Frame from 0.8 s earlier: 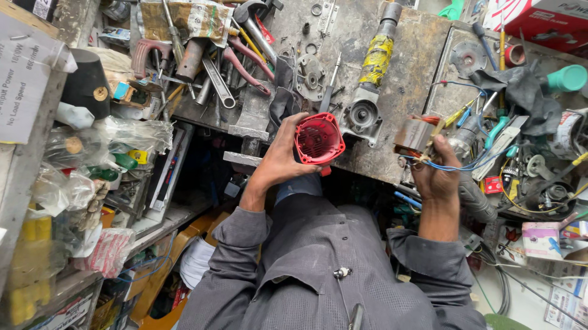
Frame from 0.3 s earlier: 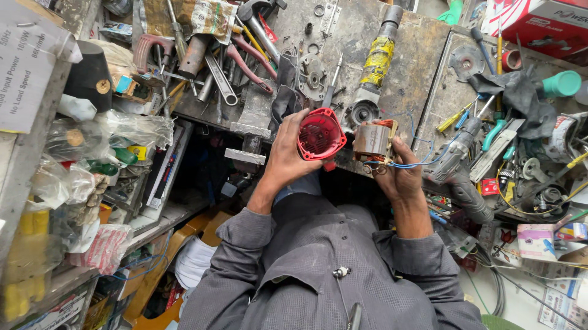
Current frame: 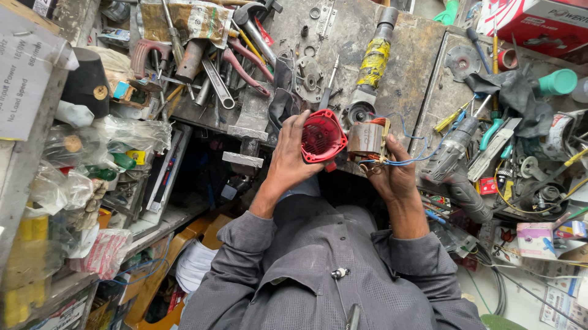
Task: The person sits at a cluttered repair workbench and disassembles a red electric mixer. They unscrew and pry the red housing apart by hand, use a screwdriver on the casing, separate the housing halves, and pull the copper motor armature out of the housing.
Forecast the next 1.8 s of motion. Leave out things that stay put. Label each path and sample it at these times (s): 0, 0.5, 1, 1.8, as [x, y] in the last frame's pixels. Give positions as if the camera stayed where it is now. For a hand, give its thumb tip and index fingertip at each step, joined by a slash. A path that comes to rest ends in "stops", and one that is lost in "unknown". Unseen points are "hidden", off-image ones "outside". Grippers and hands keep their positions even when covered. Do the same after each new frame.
copper-wound motor stator with blue wires: [367, 139] [360, 142] [334, 149] [306, 117]
left hand: [328, 161]/[306, 110] [323, 170]/[302, 113] [339, 172]/[331, 122] [322, 135]/[303, 97]
right hand: [390, 135]/[365, 124] [380, 139]/[362, 126] [344, 164]/[343, 123] [427, 145]/[383, 177]

